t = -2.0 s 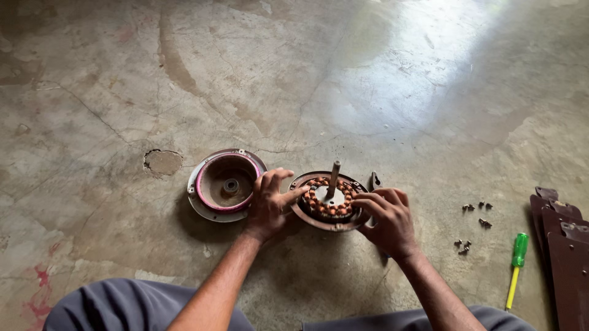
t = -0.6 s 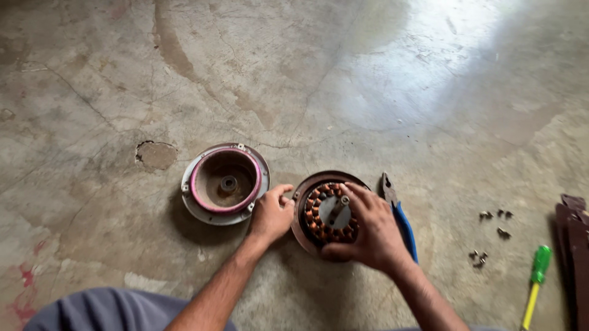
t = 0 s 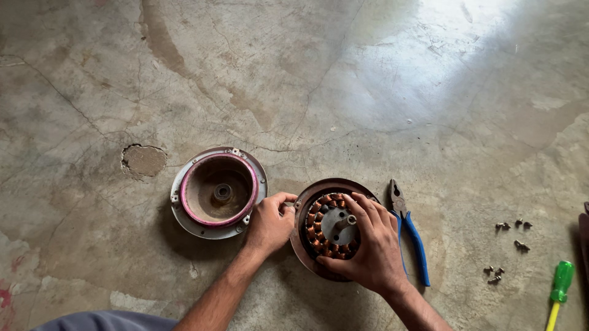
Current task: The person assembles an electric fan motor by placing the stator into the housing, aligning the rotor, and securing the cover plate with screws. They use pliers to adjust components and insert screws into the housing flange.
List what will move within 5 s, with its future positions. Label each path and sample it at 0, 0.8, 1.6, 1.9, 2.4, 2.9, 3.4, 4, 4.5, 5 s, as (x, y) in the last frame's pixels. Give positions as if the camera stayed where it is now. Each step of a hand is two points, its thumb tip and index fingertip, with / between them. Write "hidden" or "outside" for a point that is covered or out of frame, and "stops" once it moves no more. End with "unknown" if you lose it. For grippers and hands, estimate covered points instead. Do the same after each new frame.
copper-wound stator with shaft: (337, 225) (338, 225) (335, 227) (334, 228) (335, 231) (334, 232) (335, 232) (334, 230) (349, 215) (349, 215)
brown round motor housing: (337, 230) (336, 229) (333, 231) (333, 231) (333, 234) (333, 235) (333, 236) (333, 231) (342, 211) (351, 215)
left hand: (290, 208)/(296, 202) (289, 210)/(294, 200) (315, 225)/(299, 203) (313, 227)/(301, 204) (310, 233)/(291, 226) (312, 227)/(292, 212) (307, 224)/(291, 212) (307, 221)/(288, 207) (306, 227)/(298, 211) (302, 240)/(301, 229)
right hand: (323, 257)/(347, 194) (327, 256)/(345, 196) (368, 231)/(381, 204) (363, 228)/(382, 209) (372, 225)/(389, 206) (367, 226)/(378, 214) (363, 226)/(372, 224) (371, 221)/(388, 213) (398, 250)/(411, 235) (416, 259)/(431, 245)

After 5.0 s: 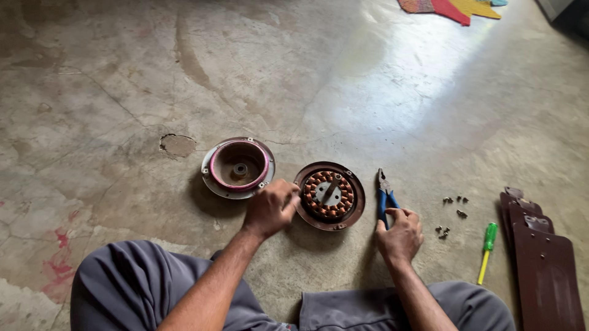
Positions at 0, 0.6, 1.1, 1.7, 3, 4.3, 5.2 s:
dark motor cover with pink rotor ring: (238, 168) (242, 167) (253, 164) (282, 171) (354, 197) (336, 177) (331, 186)
left hand: (296, 197)/(296, 190) (254, 192)/(255, 185) (264, 177)/(259, 167) (248, 174)/(256, 170) (307, 167)/(333, 175) (294, 150)/(308, 161) (294, 160)/(296, 179)
right hand: (378, 222)/(388, 211) (375, 214)/(382, 204) (370, 207)/(377, 197) (345, 215)/(351, 202) (408, 192)/(392, 197) (378, 182)/(368, 175) (368, 185)/(360, 181)

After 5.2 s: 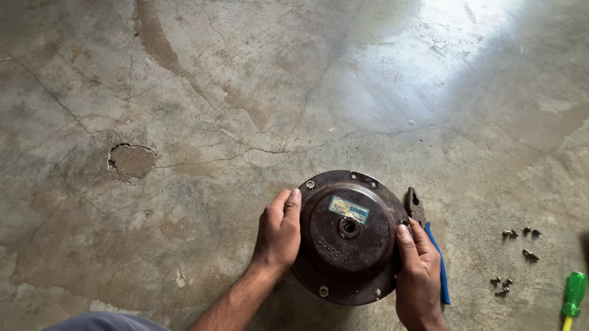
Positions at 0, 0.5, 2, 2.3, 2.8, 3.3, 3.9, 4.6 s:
left hand: (294, 191)/(297, 218) (300, 190)/(299, 216) (295, 194)/(310, 203) (293, 188)/(304, 200) (290, 192)/(311, 215) (293, 190)/(311, 200) stops
right hand: (405, 228)/(391, 214) (404, 228)/(390, 215) (408, 236)/(391, 224) (406, 230)/(382, 220) (400, 230)/(393, 214) (395, 220)/(389, 208) (368, 223)/(393, 202) (367, 224)/(392, 199)

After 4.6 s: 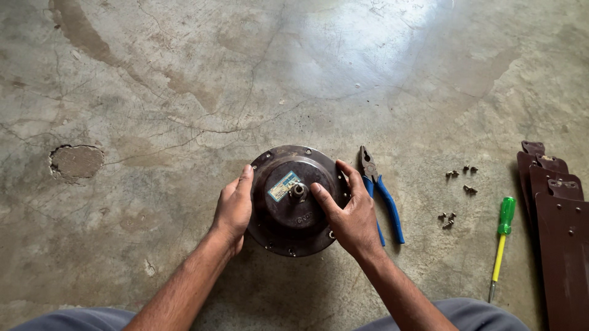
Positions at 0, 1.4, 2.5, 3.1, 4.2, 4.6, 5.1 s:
dark motor cover with pink rotor ring: (296, 200) (295, 202) (293, 202) (293, 201) (287, 205) (285, 211) (293, 210)
left hand: (246, 167)/(269, 173) (253, 174)/(251, 184) (252, 178)/(244, 184) (247, 167)/(241, 169) (233, 164)/(243, 184) (231, 167)/(267, 183) (231, 174)/(274, 185)
right hand: (314, 188)/(339, 163) (310, 196)/(336, 164) (308, 201)/(333, 171) (346, 178)/(362, 165) (356, 191)/(337, 181) (324, 230)/(322, 187) (330, 224)/(333, 179)

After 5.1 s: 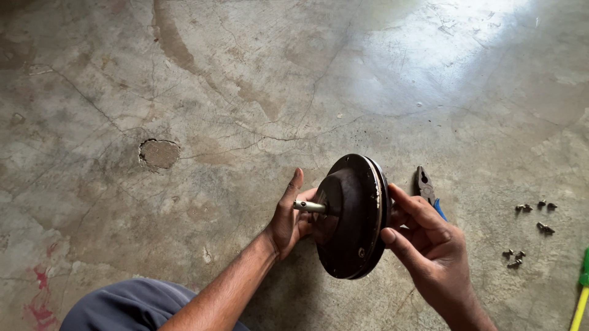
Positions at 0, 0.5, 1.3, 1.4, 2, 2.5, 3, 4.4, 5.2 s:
brown round motor housing: (383, 219) (391, 212) (393, 216) (396, 215) hidden hidden hidden (341, 202) (359, 207)
dark motor cover with pink rotor ring: (350, 216) (352, 211) (351, 215) (352, 214) (359, 214) (361, 210) (342, 207) (313, 202) (331, 202)
left hand: (296, 176)/(330, 191) (292, 172)/(330, 186) (303, 183)/(314, 184) (306, 183)/(322, 187) (321, 199)/(321, 181) (328, 200)/(334, 173) (331, 201)/(331, 192) (291, 196)/(294, 193) (308, 191)/(312, 188)
right hand: (387, 233)/(393, 189) (394, 224)/(397, 185) (399, 227)/(399, 188) (401, 224)/(400, 187) (362, 228)/(356, 213) (408, 206)/(416, 193) (381, 210)/(393, 189) (334, 230)/(340, 184) (353, 222)/(347, 183)

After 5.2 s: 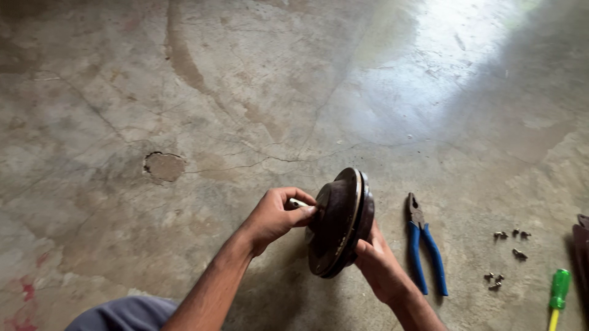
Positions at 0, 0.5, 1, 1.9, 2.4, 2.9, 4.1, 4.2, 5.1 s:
left hand: (313, 208)/(316, 206) (314, 206)/(315, 205) (313, 203)/(314, 205) (315, 200)/(311, 209) stops
right hand: (358, 241)/(349, 203) (360, 230)/(350, 205) (363, 229)/(348, 207) (363, 227)/(349, 207) (367, 224)/(342, 213) (369, 226)/(343, 214) (369, 227)/(340, 217) (370, 227)/(343, 216) (369, 228)/(346, 215)

